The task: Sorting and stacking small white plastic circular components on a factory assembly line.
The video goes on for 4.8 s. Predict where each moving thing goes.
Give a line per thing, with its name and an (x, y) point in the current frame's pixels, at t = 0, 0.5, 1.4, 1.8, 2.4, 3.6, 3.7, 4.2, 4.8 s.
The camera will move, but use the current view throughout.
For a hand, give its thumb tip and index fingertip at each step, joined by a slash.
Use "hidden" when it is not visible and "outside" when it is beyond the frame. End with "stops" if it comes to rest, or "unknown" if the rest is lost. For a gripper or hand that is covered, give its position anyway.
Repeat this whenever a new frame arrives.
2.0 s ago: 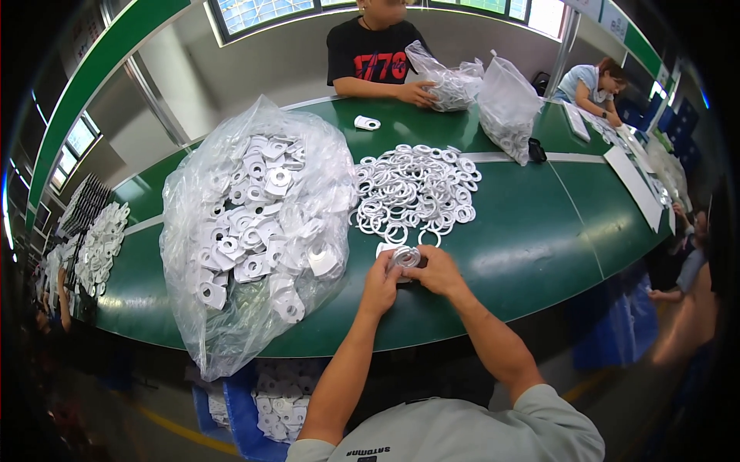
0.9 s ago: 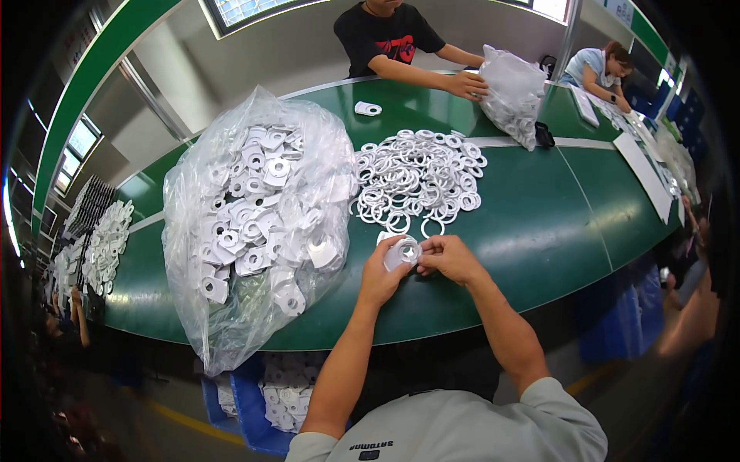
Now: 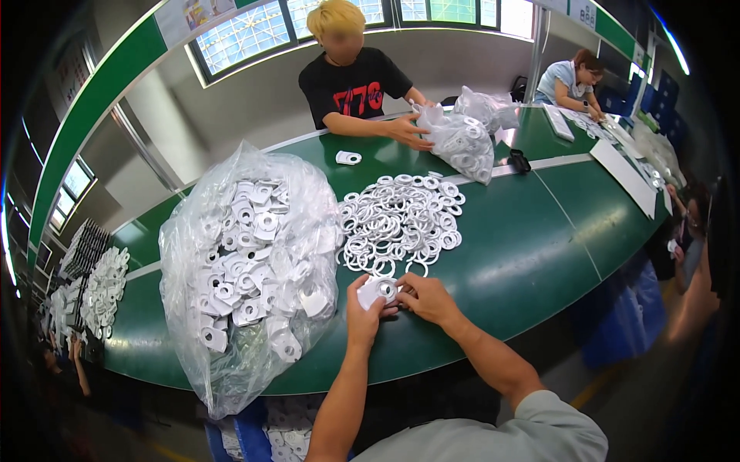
white plastic plate with round hole: (377, 293) (382, 291) (377, 296) (380, 292) (380, 291) (329, 385) (302, 420) hidden hidden
white plastic plate with round hole: hidden hidden hidden hidden hidden hidden hidden (256, 303) (281, 306)
left hand: (385, 299)/(370, 277) (387, 302)/(374, 277) (384, 302)/(364, 285) (389, 300)/(370, 282) (380, 295)/(370, 285) (321, 377)/(320, 371) (266, 390)/(264, 386) (258, 317)/(254, 301) (265, 305)/(268, 292)
right hand: (401, 293)/(401, 286) (402, 294)/(402, 286) (394, 300)/(392, 298) (395, 298)/(392, 293) (398, 298)/(393, 277) (414, 278)/(412, 291) (409, 278)/(408, 291) (410, 275)/(411, 287) (433, 260)/(433, 267)

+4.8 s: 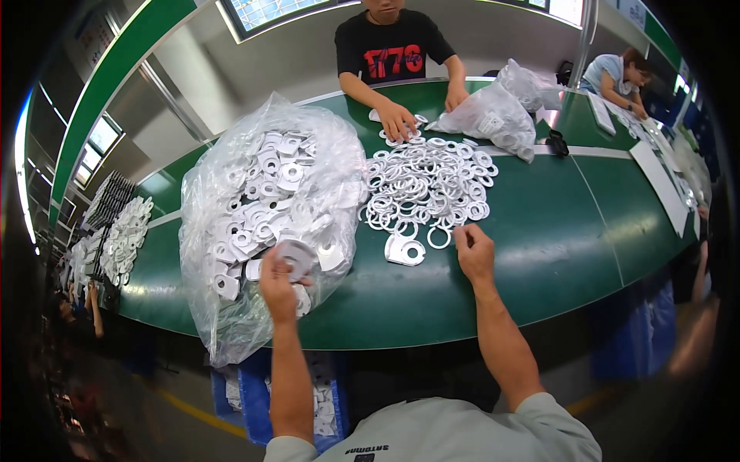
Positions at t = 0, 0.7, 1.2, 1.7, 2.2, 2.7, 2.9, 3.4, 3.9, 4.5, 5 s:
white plastic plate with round hole: (296, 259) (366, 257) (383, 259) (413, 240) (412, 248) (414, 245) (414, 246) (408, 242) (386, 229) (404, 236) (401, 234)
flat white plastic ring: hidden hidden (486, 208) (497, 208) (417, 238) (416, 235) (415, 235) (409, 231) (385, 219) (403, 225) (401, 224)
left hand: (280, 256)/(284, 244) (364, 249)/(360, 242) (385, 252)/(380, 242) (415, 238)/(410, 220) (418, 251)/(412, 225) (418, 241)/(417, 227) (416, 238)/(417, 227) (398, 228)/(407, 227) (382, 218)/(387, 217) (400, 225)/(407, 223) (398, 226)/(405, 222)
right hand: (457, 230)/(456, 237) (480, 216)/(487, 210) (486, 208)/(493, 198) (502, 205)/(505, 203) (424, 232)/(425, 227) (422, 234)/(424, 220) (421, 234)/(423, 223) (433, 234)/(423, 225) (440, 248)/(442, 241) (424, 249)/(423, 240) (436, 227)/(436, 225)

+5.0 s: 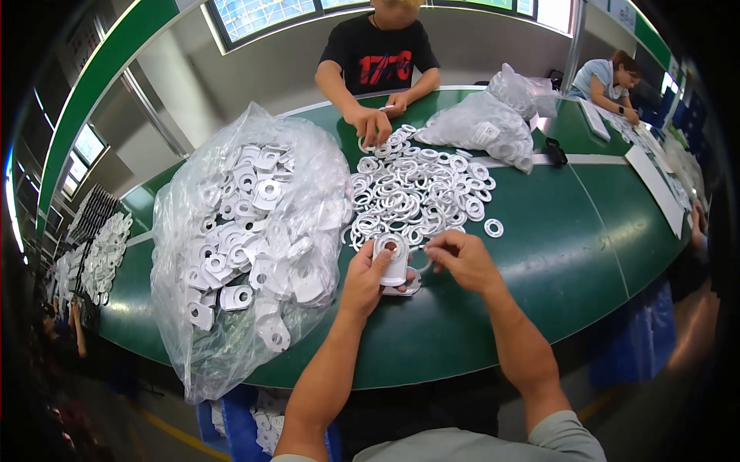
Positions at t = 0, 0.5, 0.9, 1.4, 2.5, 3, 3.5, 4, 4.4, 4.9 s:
white plastic plate with round hole: (391, 259) (404, 265) (408, 266) (410, 269) (415, 259) (411, 255) (400, 261) (405, 252) (387, 270) (391, 270)
left hand: (388, 249)/(395, 244) (382, 244)/(408, 247) (388, 247)/(412, 250) (397, 251)/(415, 248) (406, 265)/(407, 237) (404, 263)/(403, 232) (406, 262)/(397, 231) (405, 263)/(394, 239) (387, 265)/(387, 257) (401, 264)/(403, 264)
right hand: (431, 249)/(430, 246) (434, 241)/(431, 240) (429, 248)/(428, 247) (428, 250)/(427, 248) (408, 272)/(425, 256) (417, 263)/(422, 255) (425, 258)/(420, 258) (425, 263)/(422, 247) (409, 259)/(410, 253) (413, 261)/(419, 262)

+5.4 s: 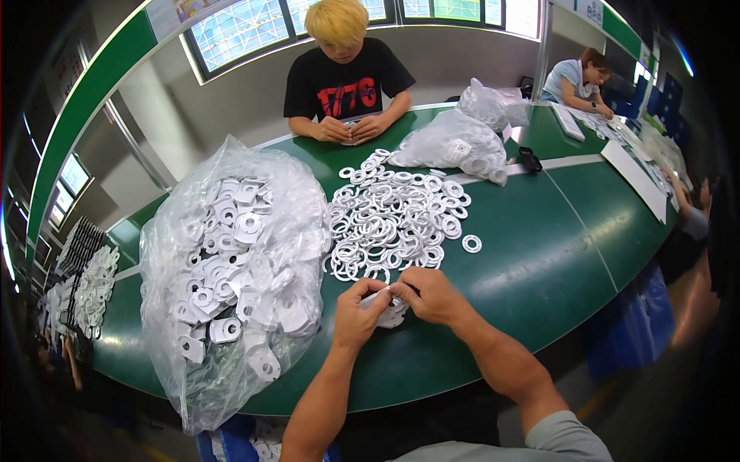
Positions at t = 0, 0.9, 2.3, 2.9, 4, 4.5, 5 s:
white plastic plate with round hole: (379, 297) (377, 309) (396, 285) (392, 294) (389, 311) (382, 305) (388, 289)
left hand: (387, 292)/(388, 291) (387, 307)/(382, 302) (398, 293)/(387, 279) (388, 288)/(386, 283) (390, 303)/(389, 301) (380, 292)/(381, 294) (391, 295)/(379, 281)
right hand: (395, 287)/(402, 289) (394, 305)/(398, 303) (404, 273)/(403, 277) (400, 283)/(403, 275) (402, 302)/(413, 309) (394, 289)/(399, 292) (401, 277)/(398, 275)

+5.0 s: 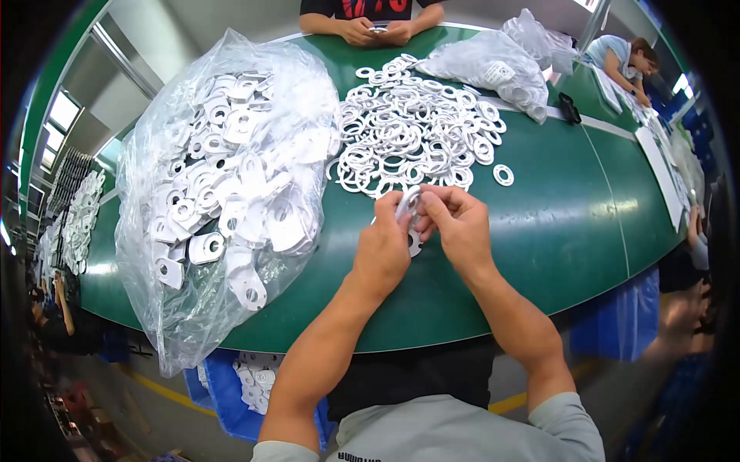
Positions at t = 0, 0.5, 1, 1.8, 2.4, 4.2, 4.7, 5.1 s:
white plastic plate with round hole: (408, 207) (414, 201) (413, 204) (409, 223) (398, 219) hidden hidden hidden
white plastic plate with round hole: (413, 244) (413, 244) (413, 244) (413, 244) (413, 244) (416, 202) (419, 205) (431, 214)
flat white plastic ring: (503, 174) (503, 174) (503, 174) (503, 174) (503, 174) (500, 171) (439, 190) (431, 208)
thin white plastic ring: (410, 202) (417, 196) (417, 200) (416, 219) (406, 213) hidden hidden hidden
left hand: (410, 215)/(398, 195) (413, 209)/(402, 191) (410, 208)/(401, 193) (398, 207)/(401, 201) (388, 210)/(386, 209) (410, 212)/(412, 188) (397, 215)/(409, 186) (412, 221)/(417, 176)
right hand: (427, 195)/(422, 192) (439, 182)/(431, 192) (433, 188)/(430, 203) (421, 204)/(423, 197) (430, 191)/(428, 198) (502, 169)/(511, 162) (442, 184)/(444, 186) (430, 195)/(430, 193)

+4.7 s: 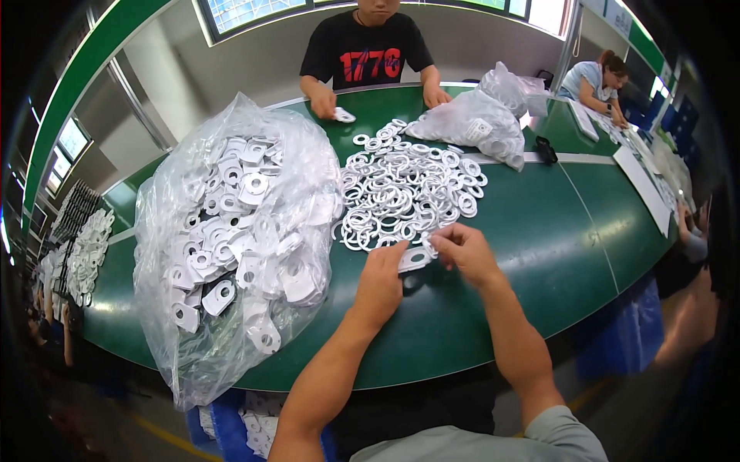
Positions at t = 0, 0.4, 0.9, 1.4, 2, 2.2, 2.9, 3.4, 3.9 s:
white plastic plate with round hole: (414, 259) (424, 266) (408, 266) (375, 252) (386, 256) (366, 249) (376, 254) (392, 260) (394, 264)
flat white plastic ring: (430, 245) (425, 261) (417, 258) (375, 241) (386, 244) (364, 238) (375, 243) (391, 248) hidden
thin white plastic ring: hidden hidden hidden hidden hidden hidden (451, 219) (409, 242) (401, 253)
left hand: (395, 269)/(405, 243) (408, 273)/(411, 234) (412, 269)/(404, 257) (378, 248)/(375, 238) (384, 250)/(381, 240) (367, 244)/(365, 235) (371, 244)/(370, 239) (381, 247)/(387, 243) (395, 255)/(394, 248)
right hand: (433, 240)/(434, 241) (423, 250)/(424, 248) (420, 254)/(421, 242) (465, 213)/(465, 209) (468, 213)/(478, 193) (465, 209)/(473, 194) (455, 213)/(461, 216) (425, 238)/(424, 244) (414, 254)/(417, 255)

